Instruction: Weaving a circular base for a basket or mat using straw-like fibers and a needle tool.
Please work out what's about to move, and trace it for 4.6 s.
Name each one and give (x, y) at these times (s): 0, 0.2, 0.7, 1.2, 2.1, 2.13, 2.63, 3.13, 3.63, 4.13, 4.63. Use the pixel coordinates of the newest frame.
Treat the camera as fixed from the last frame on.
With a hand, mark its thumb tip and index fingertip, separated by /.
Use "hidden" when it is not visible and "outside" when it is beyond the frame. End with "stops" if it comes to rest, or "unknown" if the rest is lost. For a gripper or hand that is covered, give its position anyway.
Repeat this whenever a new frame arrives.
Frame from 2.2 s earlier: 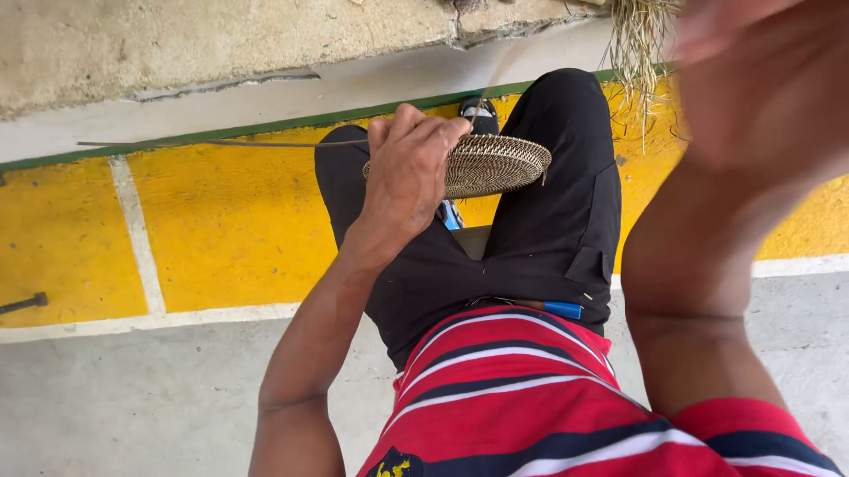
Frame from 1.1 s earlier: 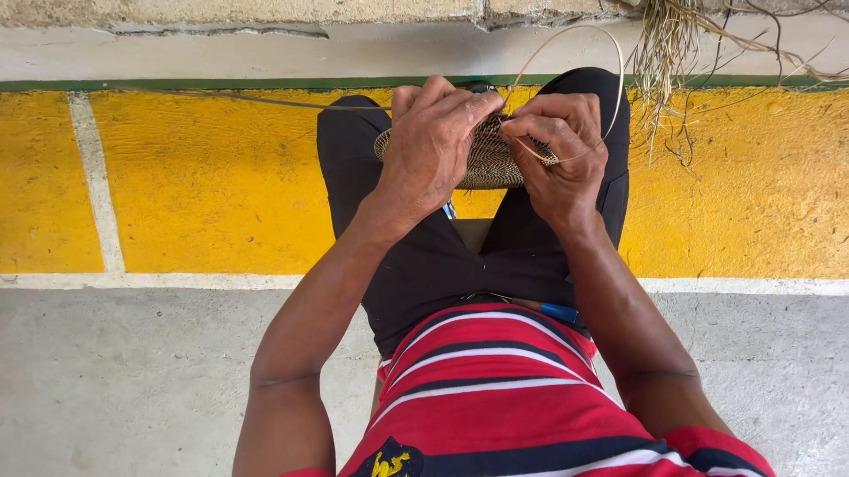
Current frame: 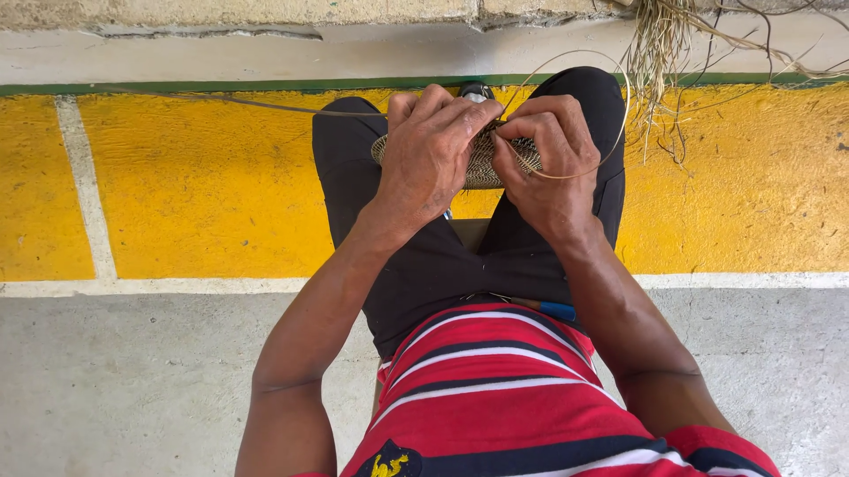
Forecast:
round woven basket base: (471, 155) (469, 156) (466, 158) (471, 166) (466, 186) (466, 187) (469, 164) (469, 165) (473, 162) (477, 156) (464, 157)
thin pale weaving fiber strand: (608, 56) (612, 56) (610, 55) (534, 242) (487, 276) (487, 270) (537, 202) (579, 123) (527, 40) (502, 91) (503, 52)
left hand: (479, 135)/(498, 102) (481, 136)/(499, 103) (485, 141)/(503, 106) (471, 167)/(494, 131) (458, 213)/(482, 192) (458, 211)/(482, 190) (466, 166)/(483, 132) (460, 164)/(485, 143) (465, 157)/(488, 137) (465, 152)/(491, 137) (461, 127)/(481, 106)
right hand: (500, 140)/(510, 131) (502, 144)/(511, 136) (502, 141)/(510, 134) (511, 164)/(511, 140) (499, 156)/(485, 151) (508, 130)/(497, 127) (490, 135)/(493, 122) (513, 130)/(519, 92) (467, 41)/(462, 8) (384, 32)/(395, 27) outside

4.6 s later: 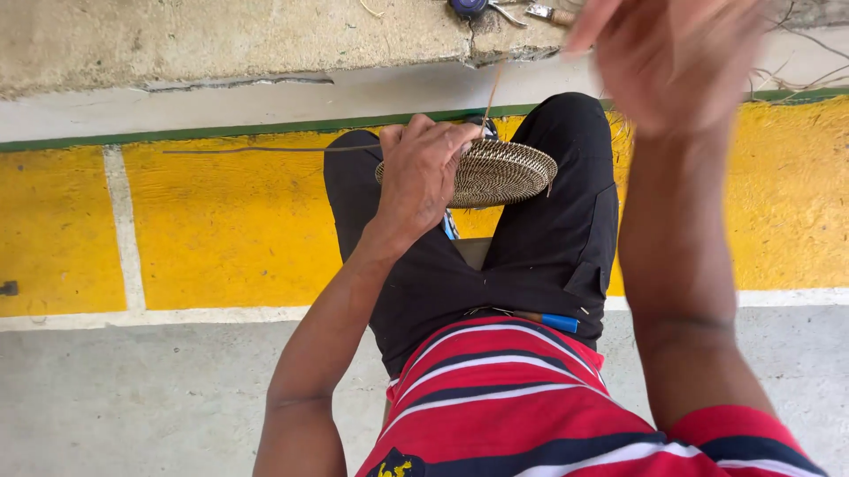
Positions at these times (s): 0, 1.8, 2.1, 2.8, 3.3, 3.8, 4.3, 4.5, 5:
round woven basket base: (467, 174) (477, 174) (474, 168) (467, 219) (467, 215) (460, 211) (471, 208) (472, 208) (474, 194)
thin pale weaving fiber strand: (496, 80) hidden hidden (463, 164) (474, 159) (478, 166) (475, 152) (474, 145) (493, 109)
left hand: (464, 147)/(480, 128) (467, 155)/(486, 144) (467, 155)/(483, 140) (438, 262)/(438, 244) (429, 248)/(429, 237) (426, 237)/(462, 221) (463, 237)/(467, 213) (472, 210)/(474, 191) (493, 182)/(499, 167)

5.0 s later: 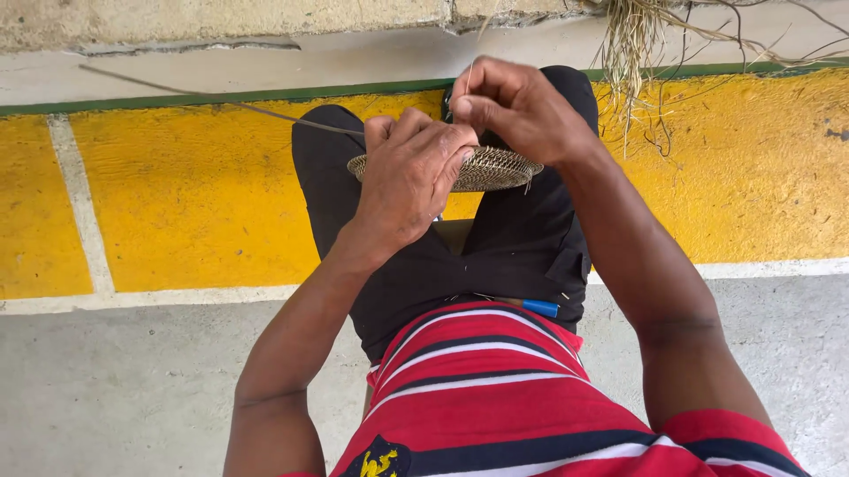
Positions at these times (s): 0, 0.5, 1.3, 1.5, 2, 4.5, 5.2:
thin pale weaving fiber strand: (471, 73) (556, 67) (537, 77) (538, 70) (544, 90) (532, 67) (519, 51)
left hand: (471, 154)/(477, 137) (464, 135)/(474, 123) (455, 127)/(475, 110) (457, 131)/(477, 114) (459, 135)/(483, 115) (444, 143)/(461, 126) (434, 143)/(462, 119)
right hand: (462, 105)/(458, 110) (536, 63)/(522, 61) (480, 151)/(493, 140) (482, 143)/(496, 135) (480, 142)/(496, 135) (677, 18)/(641, 29) (486, 140)/(491, 135)

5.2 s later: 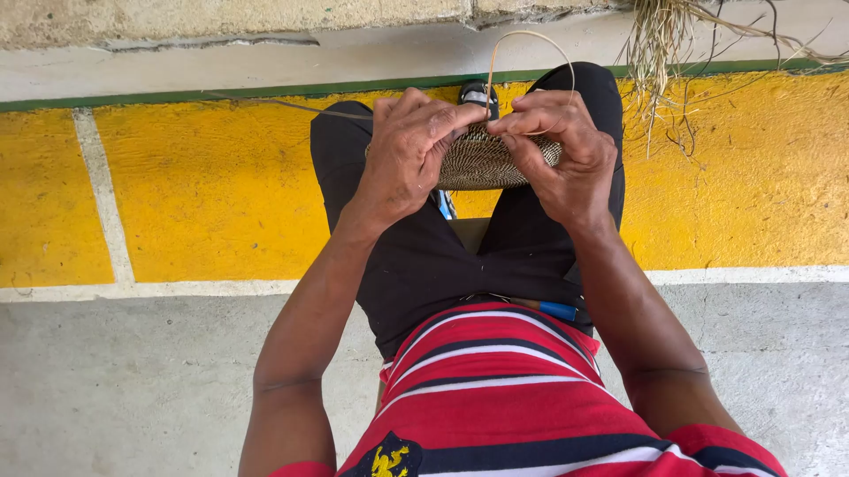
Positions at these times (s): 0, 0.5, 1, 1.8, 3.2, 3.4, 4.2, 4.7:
thin pale weaving fiber strand: (544, 37) (505, 199) (476, 100) hidden (488, 180) (483, 189) (485, 88) (471, 86)
left hand: (453, 134)/(482, 109) (463, 142)/(487, 122) (467, 136)/(487, 118) (458, 135)/(472, 113) (465, 147)/(485, 129) (467, 150)/(487, 133) (465, 147)/(479, 136) (467, 155)/(478, 146)
right hand: (506, 131)/(512, 126) (514, 118)/(512, 111) (499, 48)/(489, 14) unknown

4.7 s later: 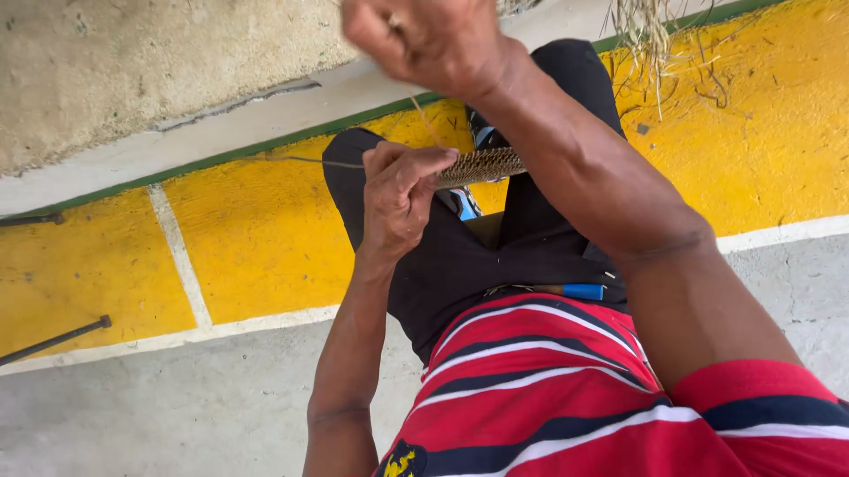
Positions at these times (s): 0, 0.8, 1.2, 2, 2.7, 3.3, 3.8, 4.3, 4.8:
round woven basket base: (451, 170) (463, 198) (457, 201) (455, 198) (461, 189) (447, 179) (449, 180) (449, 180) (457, 187)
thin pale weaving fiber strand: (422, 113) (580, 156) (545, 103) (474, 137) (549, 213) (586, 123) (538, 66) (544, 77) (530, 211)
left hand: (444, 171)/(451, 161) (467, 224)/(466, 205) (432, 244)/(432, 228) (404, 210)/(410, 191) (457, 199)/(458, 183) (450, 146)/(479, 124) (456, 142)/(480, 125) (457, 147)/(484, 127) (465, 173)/(492, 151)
right hand: (358, 11)/(358, 26) (510, 217)/(502, 199) (510, 229)/(497, 213) (528, 215)/(474, 216) (471, 148)/(469, 148) (650, 145)/(636, 125) (507, 144)/(515, 140) (501, 143)/(508, 141) (498, 143)/(489, 134)

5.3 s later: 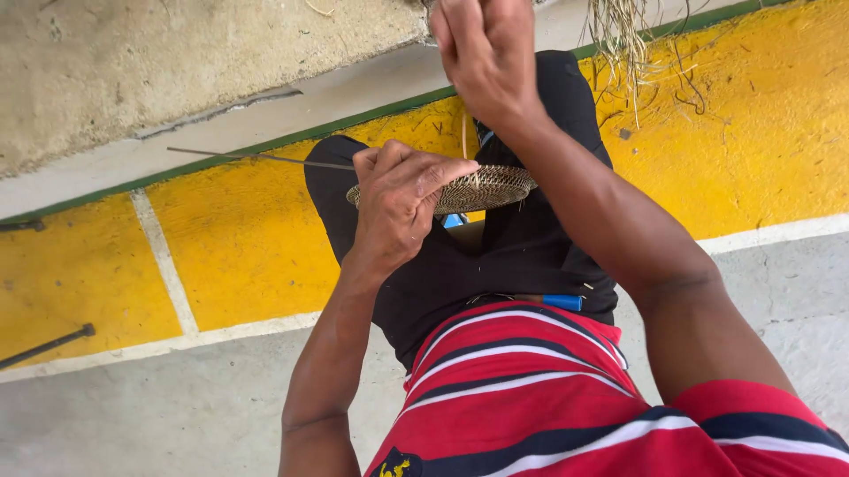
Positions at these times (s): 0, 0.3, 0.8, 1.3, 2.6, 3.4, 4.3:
thin pale weaving fiber strand: (464, 126) (467, 115) (452, 67) (514, 109) (446, 145) hidden (497, 157)
left hand: (442, 182)/(474, 161) (446, 169)/(461, 149) (439, 161)/(454, 138) (441, 161)/(455, 142) (440, 180)/(456, 165) (432, 170)/(436, 150) (436, 179)/(452, 154)
right hand: outside/(450, 28) outside/(475, 34) (495, 182)/(498, 149) (469, 169)/(477, 161) (449, 107)/(457, 115) unknown

